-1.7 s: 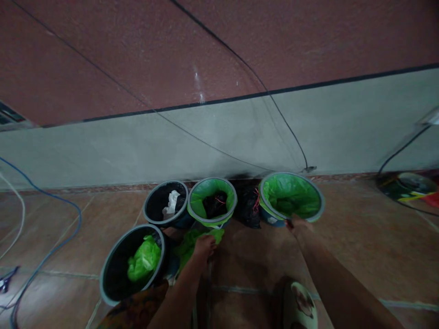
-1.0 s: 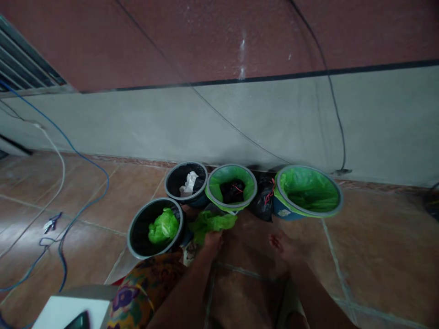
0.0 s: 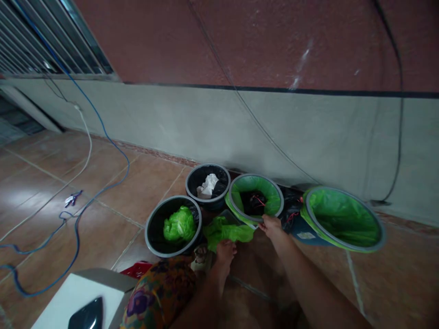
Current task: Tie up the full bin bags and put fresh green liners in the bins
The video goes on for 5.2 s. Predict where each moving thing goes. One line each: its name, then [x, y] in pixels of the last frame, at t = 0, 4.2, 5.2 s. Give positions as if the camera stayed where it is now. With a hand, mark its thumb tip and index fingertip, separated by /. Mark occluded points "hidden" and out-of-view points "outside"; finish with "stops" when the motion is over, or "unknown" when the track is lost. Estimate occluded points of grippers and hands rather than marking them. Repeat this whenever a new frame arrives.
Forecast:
teal plastic bin: [254, 203] [270, 316] [270, 316]
full green drawstring bin bag: [254, 199] hidden [272, 290]
grey bin rim ring: [255, 197] [350, 223] [350, 223]

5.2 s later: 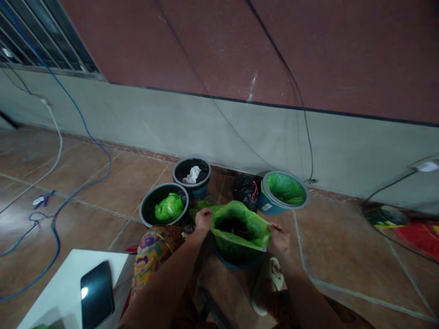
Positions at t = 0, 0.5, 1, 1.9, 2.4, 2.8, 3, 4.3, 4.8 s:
right hand: [268, 225]/[271, 224] [286, 231]/[288, 230] [279, 235]/[276, 228] [262, 240]/[255, 242] [263, 220]/[260, 222] [262, 213]/[260, 216] [255, 210]/[251, 209] unknown

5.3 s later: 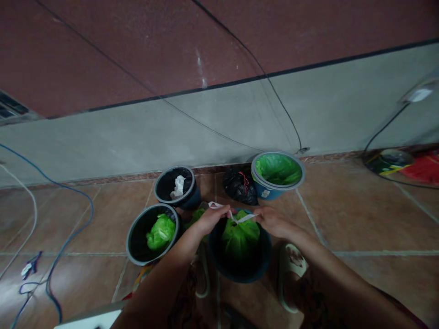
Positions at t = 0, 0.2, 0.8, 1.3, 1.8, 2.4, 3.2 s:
left hand: [233, 206]/[230, 218] [241, 215]/[239, 219] [239, 217]/[241, 224] [242, 224]/[239, 221] [239, 223]/[244, 222] [238, 218]/[239, 218] [238, 223]/[237, 225]
right hand: [256, 218]/[255, 225] [247, 220]/[246, 226] [247, 218]/[242, 222] [249, 227]/[246, 233] unknown

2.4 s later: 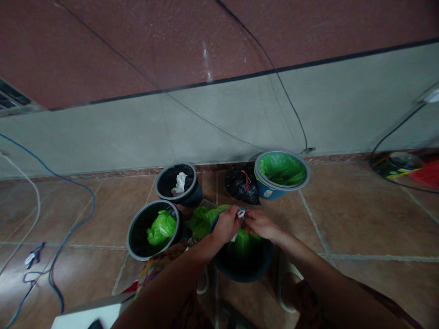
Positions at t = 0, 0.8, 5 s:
full green drawstring bin bag: [244, 242] [244, 240] [210, 172]
fresh green bin liner: [204, 220] [204, 220] [248, 245]
left hand: [239, 217]/[240, 218] [239, 222]/[238, 224] [232, 240]/[228, 234]
right hand: [246, 221]/[240, 225] [253, 220]/[250, 224] [232, 284]/[219, 276]

